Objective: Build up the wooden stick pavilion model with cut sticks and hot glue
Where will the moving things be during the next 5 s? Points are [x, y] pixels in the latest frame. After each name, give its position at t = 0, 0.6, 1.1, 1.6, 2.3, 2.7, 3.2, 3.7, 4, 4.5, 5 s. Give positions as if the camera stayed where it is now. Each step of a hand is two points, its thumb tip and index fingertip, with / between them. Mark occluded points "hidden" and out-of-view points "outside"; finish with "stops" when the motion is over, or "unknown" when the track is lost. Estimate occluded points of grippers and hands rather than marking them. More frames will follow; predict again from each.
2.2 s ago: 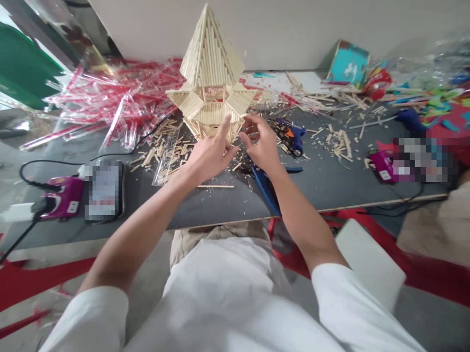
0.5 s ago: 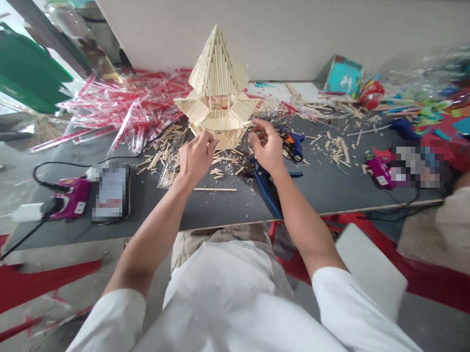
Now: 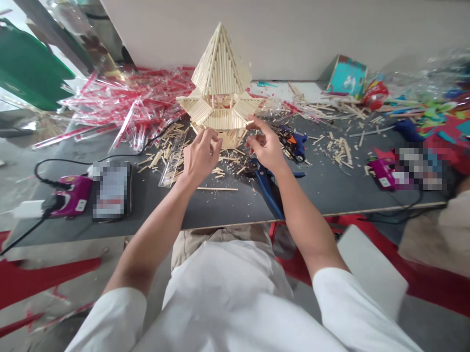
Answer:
wooden stick pavilion model: [221, 92] [221, 92] [221, 92] [221, 92] [221, 92] [221, 92] [221, 92] [220, 91] [220, 92] [207, 95] [207, 95]
short cut wooden stick: [250, 122] [250, 123] [251, 123] [249, 123] [249, 123] [249, 123] [255, 129] [254, 136] hidden hidden hidden
left hand: [220, 140]/[219, 141] [225, 146]/[223, 147] [227, 148]/[225, 150] [228, 150]/[226, 150] [228, 150]/[226, 151] [228, 151]/[226, 151] [230, 147]/[227, 148] [248, 136]/[241, 121] [237, 127]/[237, 120] [206, 135]/[210, 126] [211, 138]/[210, 131]
right hand: [249, 137]/[247, 118] [254, 132]/[247, 120] [252, 133]/[250, 120] [253, 124]/[250, 123] [251, 124]/[248, 123] [249, 128]/[252, 119] [258, 128]/[259, 130] [255, 135]/[255, 137] [252, 139]/[256, 142] [248, 142]/[249, 145] [243, 143]/[241, 146]

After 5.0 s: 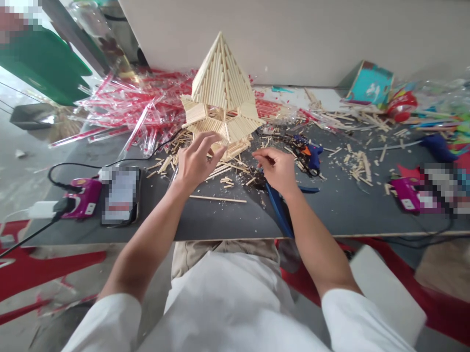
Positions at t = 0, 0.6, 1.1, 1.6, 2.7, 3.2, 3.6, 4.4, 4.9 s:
short cut wooden stick: hidden [239, 159] [230, 140] [230, 142] [232, 139] [230, 141] [229, 141] hidden hidden
left hand: [223, 150]/[222, 141] [223, 152]/[227, 144] [223, 151]/[228, 143] [223, 150]/[228, 143] [224, 150]/[227, 139] [225, 150]/[227, 139] [225, 150]/[227, 140] [197, 133]/[198, 148] [197, 133]/[194, 132]
right hand: [255, 156]/[253, 158] [246, 163]/[246, 159] [233, 144]/[229, 133] [232, 143]/[228, 138] [233, 143]/[231, 132] [232, 144]/[230, 139] [233, 142]/[231, 141] [261, 113]/[262, 116] [251, 124]/[257, 125]

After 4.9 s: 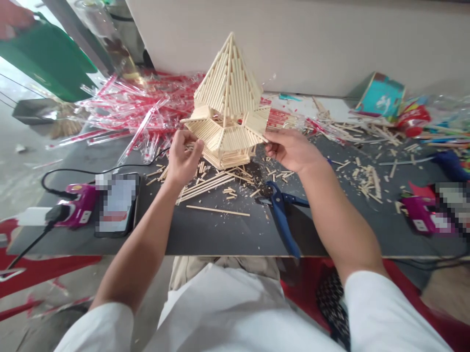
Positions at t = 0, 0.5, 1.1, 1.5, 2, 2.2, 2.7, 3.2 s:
right hand: [260, 136]/[265, 137] [240, 147]/[250, 153] [239, 158]/[232, 153] [239, 162]/[231, 161] [286, 196]/[286, 198] [298, 211]/[301, 212] [298, 215]/[299, 214] [296, 214]/[298, 214]

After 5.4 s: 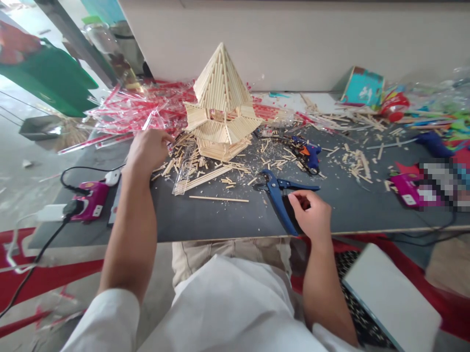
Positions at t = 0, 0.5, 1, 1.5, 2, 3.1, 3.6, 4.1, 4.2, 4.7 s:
left hand: [167, 143]/[173, 140] [195, 119]/[189, 119] [161, 126]/[157, 125] [185, 134]/[184, 131] [149, 109]/[147, 109] unknown
right hand: [292, 196]/[293, 197] [291, 195]/[293, 197] [292, 195]/[293, 197] [291, 196]/[293, 197] [291, 196]/[293, 197] [292, 196]/[293, 197] [292, 196]/[293, 197] [292, 196]/[293, 197] [293, 196]/[294, 197] [272, 213]/[289, 180]

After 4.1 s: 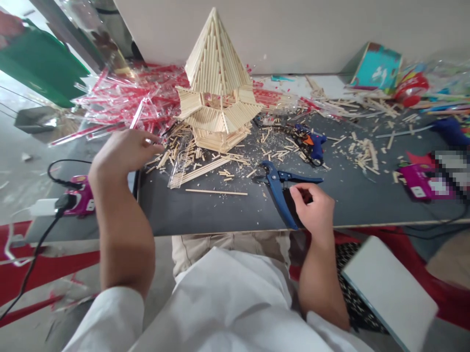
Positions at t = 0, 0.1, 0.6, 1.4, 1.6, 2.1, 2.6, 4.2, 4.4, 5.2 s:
blue-handled cutter: [278, 184] [278, 184] [278, 184] [284, 171] [260, 177] [249, 177] [248, 176] stops
short cut wooden stick: hidden hidden hidden [225, 152] [237, 161] [236, 156] [234, 153] stops
left hand: [162, 149]/[158, 144] [175, 163]/[173, 163] [222, 169]/[227, 172] [225, 154]/[226, 156] [240, 162]/[237, 171] [239, 157]/[234, 169] [234, 157]/[231, 171] stops
right hand: [293, 189]/[294, 191] [294, 189]/[295, 191] [271, 207]/[290, 172] [286, 180]/[281, 184] [266, 183]/[258, 191] [253, 195]/[248, 181] [253, 191]/[246, 179] [250, 190]/[243, 181] [250, 189]/[242, 183] [249, 189]/[241, 189]

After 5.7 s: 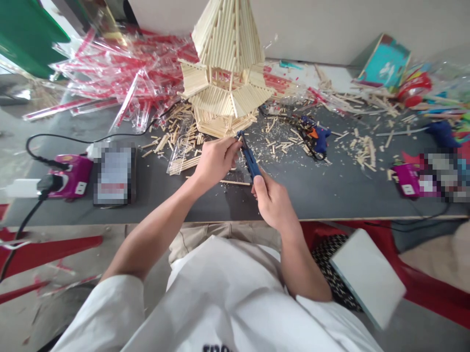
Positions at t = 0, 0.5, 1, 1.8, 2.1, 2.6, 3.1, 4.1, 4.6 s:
right hand: [257, 177]/[249, 189] [257, 177]/[246, 178] [255, 176]/[246, 182] [255, 174]/[246, 170] [255, 174]/[245, 172] [255, 175]/[247, 168] [255, 176]/[246, 172] [257, 173]/[251, 186] [256, 173]/[253, 187]

